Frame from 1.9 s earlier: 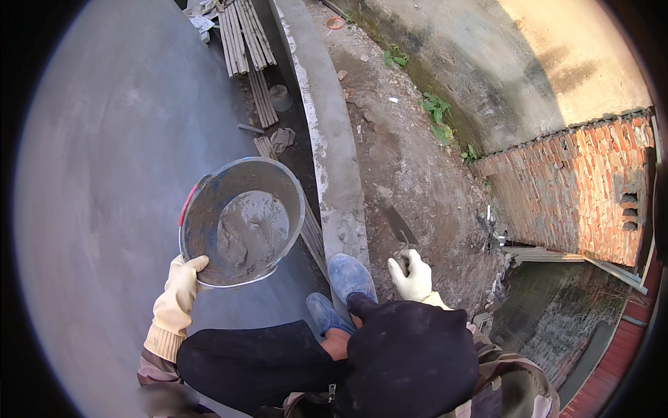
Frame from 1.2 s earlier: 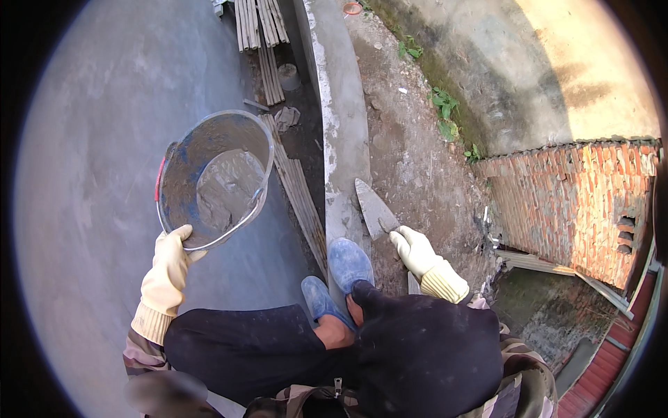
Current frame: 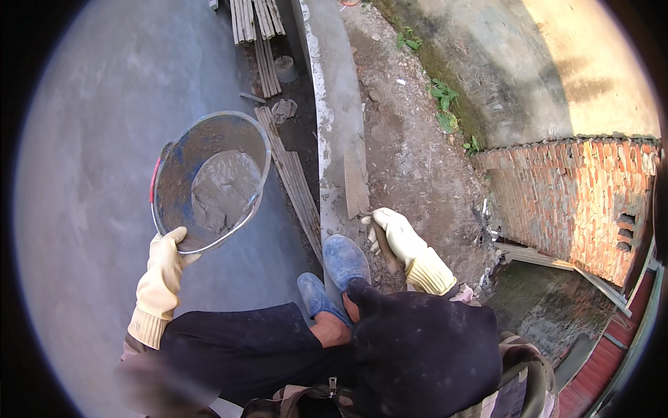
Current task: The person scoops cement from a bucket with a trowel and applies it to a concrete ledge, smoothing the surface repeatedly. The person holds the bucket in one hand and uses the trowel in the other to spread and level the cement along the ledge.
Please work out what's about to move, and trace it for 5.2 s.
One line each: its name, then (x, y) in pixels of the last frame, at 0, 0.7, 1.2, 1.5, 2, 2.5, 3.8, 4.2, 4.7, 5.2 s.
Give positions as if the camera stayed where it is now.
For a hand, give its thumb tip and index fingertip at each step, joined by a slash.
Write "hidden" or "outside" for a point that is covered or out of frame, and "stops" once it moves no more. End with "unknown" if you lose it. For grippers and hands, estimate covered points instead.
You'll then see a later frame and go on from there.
grey cement bucket with red handle grip: (212, 183) (237, 189) (250, 218) (248, 208) (246, 200) (241, 198) stops
pointed steel trowel with wooden handle: (357, 192) (343, 175) (275, 239) (280, 240) (391, 176) (382, 176) (379, 171) (377, 200) (381, 217) (383, 207)
left hand: (181, 229)/(185, 225) (185, 218)/(189, 208) (194, 218)/(201, 210) (191, 221)/(200, 208) (193, 217)/(199, 212) (190, 220)/(195, 216) stops
right hand: (376, 214)/(366, 225) (370, 217)/(378, 211) (302, 243)/(309, 230) (312, 253)/(321, 248) (380, 213)/(391, 211) (404, 195)/(412, 194) (398, 189)/(390, 199) (396, 215)/(385, 226) (398, 234)/(387, 245) (395, 220)/(392, 231)

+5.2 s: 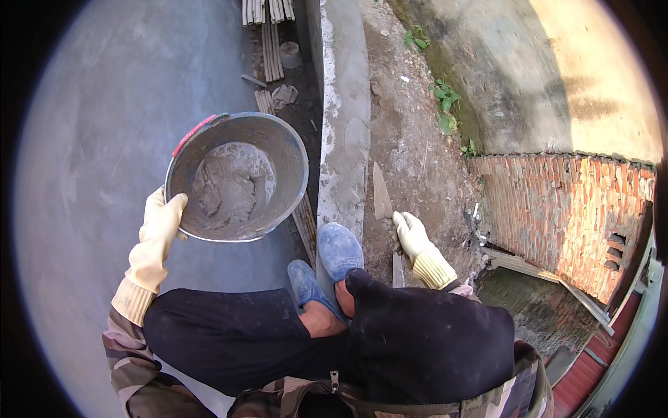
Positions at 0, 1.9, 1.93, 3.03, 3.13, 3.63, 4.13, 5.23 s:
grey cement bucket with red handle grip: (237, 177) (226, 182) (226, 182) (232, 178) (232, 178) (227, 179) (213, 178) (225, 180)
pointed steel trowel with wooden handle: (382, 199) (377, 150) (377, 158) (387, 151) (378, 124) (351, 203) (378, 191) (370, 209)
left hand: (182, 195)/(187, 192) (175, 204)/(178, 202) (175, 203)/(178, 201) (177, 200)/(182, 198) (177, 200)/(182, 198) (176, 202)/(179, 200) (169, 201)/(171, 198) (173, 200)/(177, 201)
right hand: (393, 213)/(389, 224) (395, 158)/(384, 175) (395, 166)/(384, 184) (402, 170)/(402, 183) (395, 141)/(401, 150) (367, 221)/(377, 221) (387, 198)/(370, 211) (383, 219)/(368, 236)

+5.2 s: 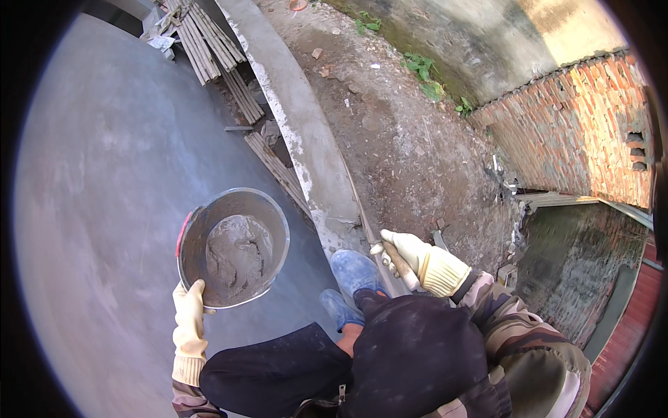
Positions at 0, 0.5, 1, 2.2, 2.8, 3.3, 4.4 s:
grey cement bucket with red handle grip: (234, 248) (232, 248) (226, 252) (219, 252) (224, 261) (277, 232) (241, 261)
pointed steel trowel with wooden handle: (367, 225) (331, 152) (360, 214) (397, 138) (303, 148) (356, 128) (190, 214)
left hand: (198, 281)/(202, 280) (201, 283)/(205, 279) (202, 284)/(206, 278) (204, 286)/(208, 280) (206, 287)/(210, 276) (240, 246)/(247, 239) (229, 246)/(261, 239)
right hand: (384, 229)/(375, 251) (354, 163)/(369, 170) (383, 211)/(393, 201) (408, 161)/(414, 159) (332, 195)/(338, 186) (347, 169)/(366, 166) (241, 272)/(257, 282)

